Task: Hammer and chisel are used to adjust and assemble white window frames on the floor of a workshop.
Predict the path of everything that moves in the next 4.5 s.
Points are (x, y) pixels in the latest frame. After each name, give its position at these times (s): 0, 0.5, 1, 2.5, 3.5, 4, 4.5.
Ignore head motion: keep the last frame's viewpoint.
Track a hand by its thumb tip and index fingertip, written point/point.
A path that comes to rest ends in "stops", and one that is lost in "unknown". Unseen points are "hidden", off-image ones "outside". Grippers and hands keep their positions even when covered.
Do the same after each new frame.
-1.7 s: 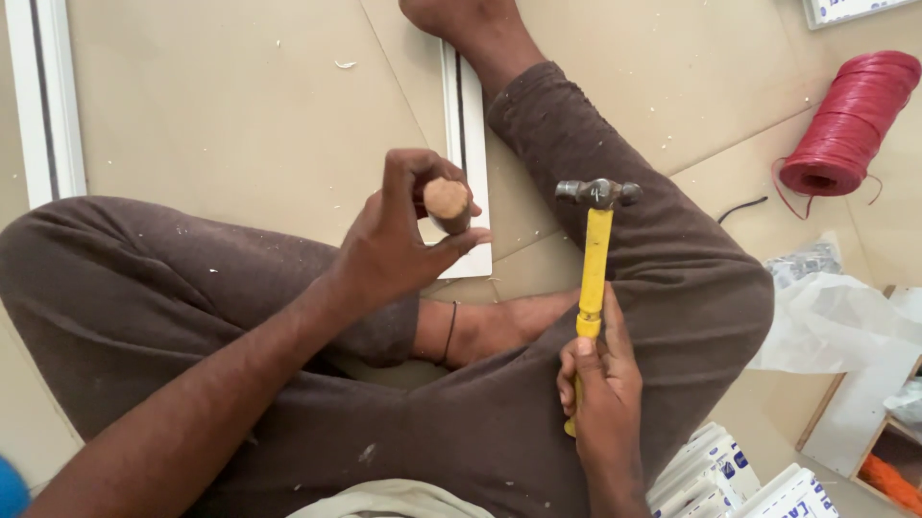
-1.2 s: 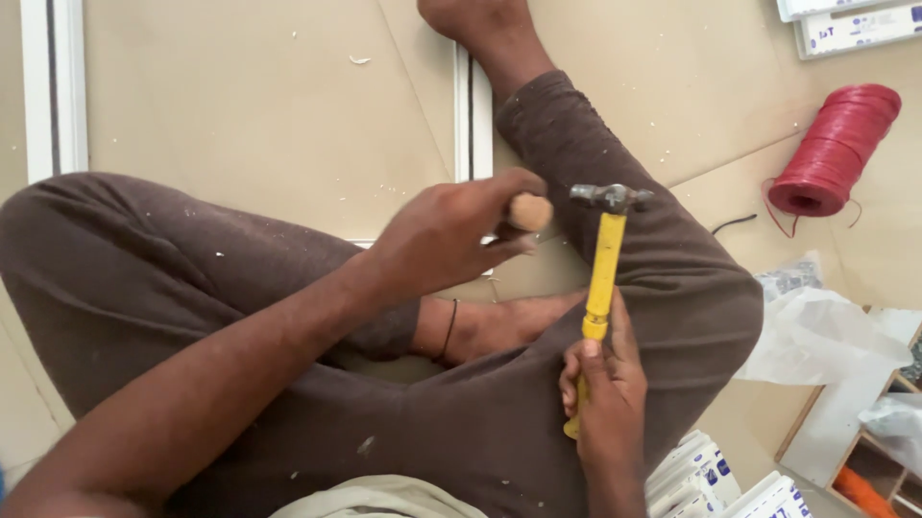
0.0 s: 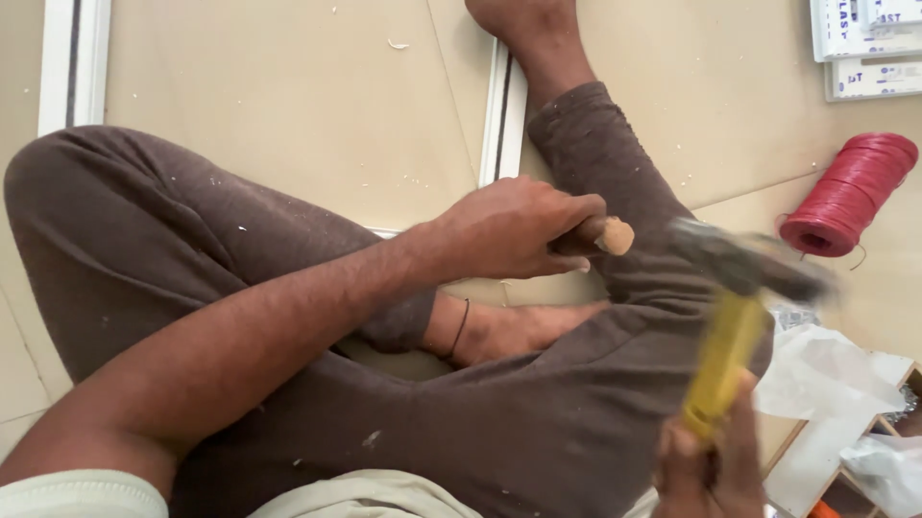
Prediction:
yellow-handled ball-peen hammer: (725, 360) (676, 339) (635, 315) (614, 315) (714, 301) (664, 361) (613, 334)
wooden-handled chisel: (579, 239) (534, 235) (392, 184) (437, 197) (463, 209) (479, 221) (447, 203)
left hand: (586, 267)/(584, 225) (564, 255)/(562, 213) (361, 105)/(354, 142) (508, 194)/(470, 202) (523, 230)/(489, 211) (535, 263)/(507, 231) (515, 210)/(478, 212)
right hand: (688, 426)/(730, 377) (644, 398)/(682, 347) (611, 367)/(633, 321) (593, 369)/(619, 323) (692, 411)/(748, 313) (640, 406)/(645, 342) (596, 395)/(634, 340)

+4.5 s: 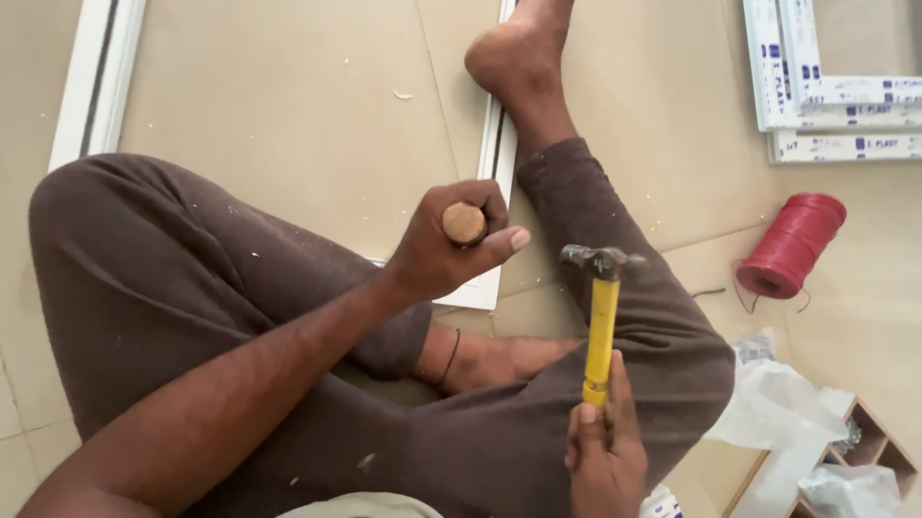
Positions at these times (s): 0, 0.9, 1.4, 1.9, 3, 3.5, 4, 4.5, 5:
yellow-handled ball-peen hammer: (599, 353) (628, 324) (590, 334) (618, 337) (605, 296) (577, 321) (546, 349) (513, 378) (506, 359)
wooden-handled chisel: (464, 229) (458, 237) (497, 269) (525, 240) (475, 207) (483, 214) (492, 221) (503, 230) (546, 261)
left hand: (523, 236)/(491, 237) (515, 245)/(490, 252) (542, 292)/(536, 267) (573, 277)/(537, 258) (533, 236)/(504, 232) unknown
right hand: (585, 409)/(618, 357) (620, 386)/(654, 332) (632, 424)/(627, 355) (600, 381)/(631, 339) (595, 363)/(624, 314) outside outside (492, 145)/(536, 95) (503, 298)/(515, 284)

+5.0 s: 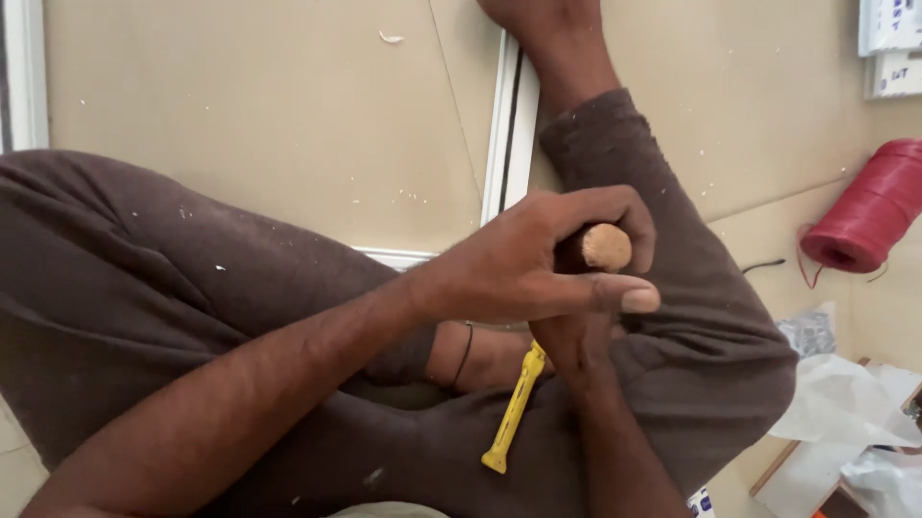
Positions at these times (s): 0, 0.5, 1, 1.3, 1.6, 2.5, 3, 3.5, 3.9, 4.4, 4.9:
wooden-handled chisel: (583, 250) (609, 287) (495, 318) (379, 255) (543, 280) (498, 307) (505, 326) (570, 315) (617, 273) (587, 296) (554, 291)
left hand: (646, 299)/(620, 270) (670, 350)/(640, 305) (533, 374)/(534, 328) (381, 259)/(377, 259) (565, 295)/(542, 266) (565, 411)/(561, 392) (541, 442)/(540, 424) (593, 356)/(601, 322) (503, 158)/(507, 154) (411, 105)/(409, 90) (412, 116)/(411, 104)
right hand: (532, 277)/(547, 261) (618, 291)/(608, 270) (478, 293)/(498, 266) (424, 252)/(418, 236) (486, 265)/(491, 249) (463, 289)/(504, 259) (538, 297)/(565, 301) (515, 262)/(509, 241) (564, 249)/(543, 239) (532, 267)/(515, 257) (501, 263)/(489, 246)

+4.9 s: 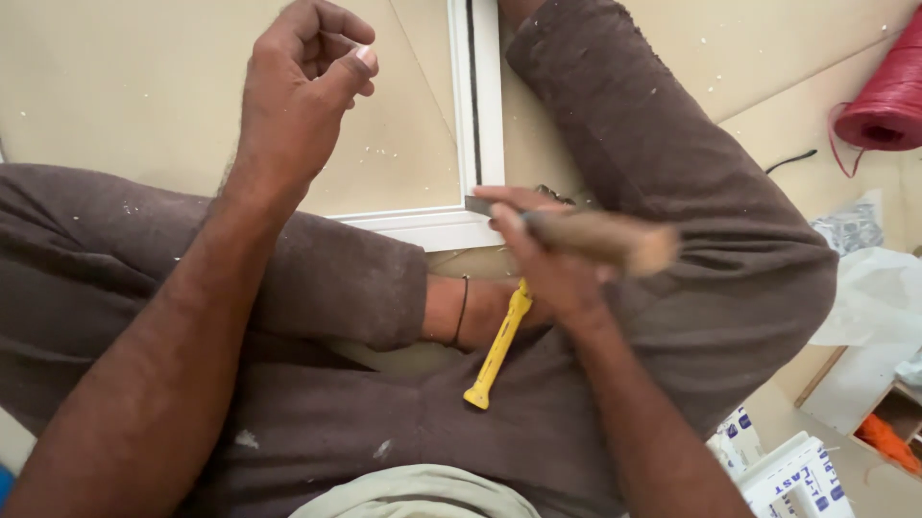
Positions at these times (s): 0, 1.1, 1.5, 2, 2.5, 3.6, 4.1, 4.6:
yellow-handled ball-peen hammer: (520, 301) (520, 301) (520, 301) (520, 301) (585, 311) (752, 94) (851, 129) (756, 13)
wooden-handled chisel: (562, 229) (701, 209) (664, 195) (543, 116) (498, 98) hidden hidden (516, 66)
left hand: (366, 52)/(363, 39) (491, 190)/(474, 181) (484, 136)/(484, 114) (615, 24)/outside outside/(541, 12) unknown
right hand: (499, 206)/(484, 190) (639, 153)/(619, 140) (590, 175)/(583, 161) (524, 165)/(543, 127) (556, 246)/(607, 171) (764, 21)/(732, 79) (858, 65)/(837, 89) outside

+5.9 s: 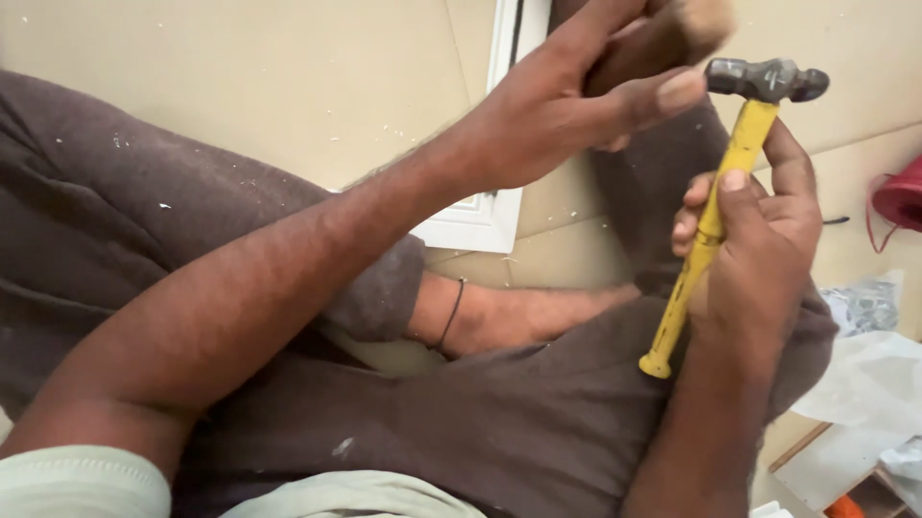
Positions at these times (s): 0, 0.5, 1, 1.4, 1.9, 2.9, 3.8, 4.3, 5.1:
yellow-handled ball-peen hammer: (716, 213) (715, 218) (737, 299) (756, 370) (620, 333) (738, 393) (594, 317) (549, 313) (539, 305)
wooden-handled chisel: (605, 79) (604, 148) (625, 215) (599, 208) (593, 91) (438, 169) (524, 175) (463, 104) (486, 102)
left hand: (672, 99)/(686, 9) (677, 199)/(625, 168) (687, 273)/(673, 226) (657, 260)/(649, 214) (585, 139)/outside (481, 207)/(467, 153) (550, 219)/(560, 177) (503, 147)/(505, 52) outside

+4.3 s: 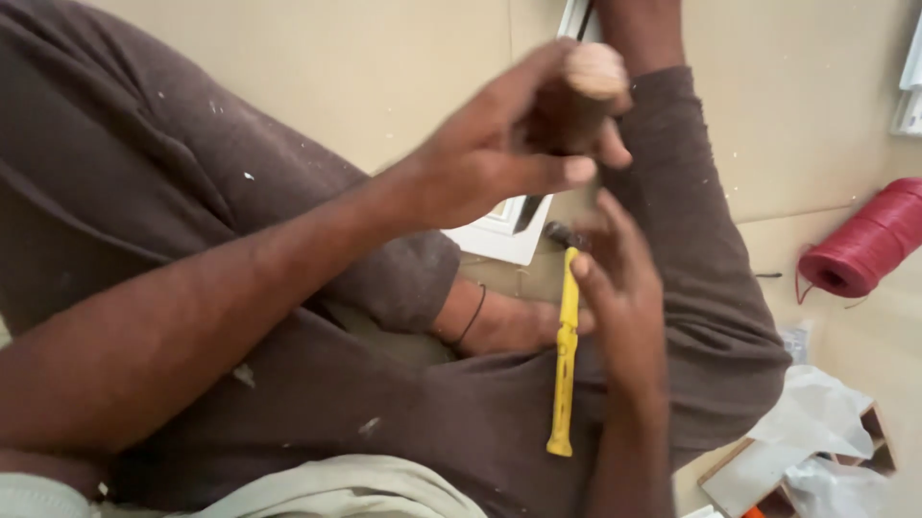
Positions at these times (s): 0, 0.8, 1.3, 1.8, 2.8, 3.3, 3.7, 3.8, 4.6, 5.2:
wooden-handled chisel: (559, 132) (539, 128) (521, 112) (567, 84) (624, 116) (504, 163) (511, 161) (513, 162) (484, 144) (491, 174)
left hand: (588, 176)/(609, 96) (653, 10)/(647, 41) (567, 2)/(552, 49) outside (669, 155)/(664, 34) (545, 190)/(518, 138) (545, 192)/(520, 146) (546, 193)/(520, 145) (512, 173)/(494, 141) (524, 207)/(518, 163)
right hand: (568, 259)/(596, 204) (507, 129)/(504, 167) (500, 124)/(504, 150) (541, 86)/(532, 126) (547, 172)/(555, 159) (510, 197)/(505, 175) (517, 193)/(507, 178) (520, 194)/(512, 181) (496, 189)/(496, 181) (499, 208)/(511, 199)

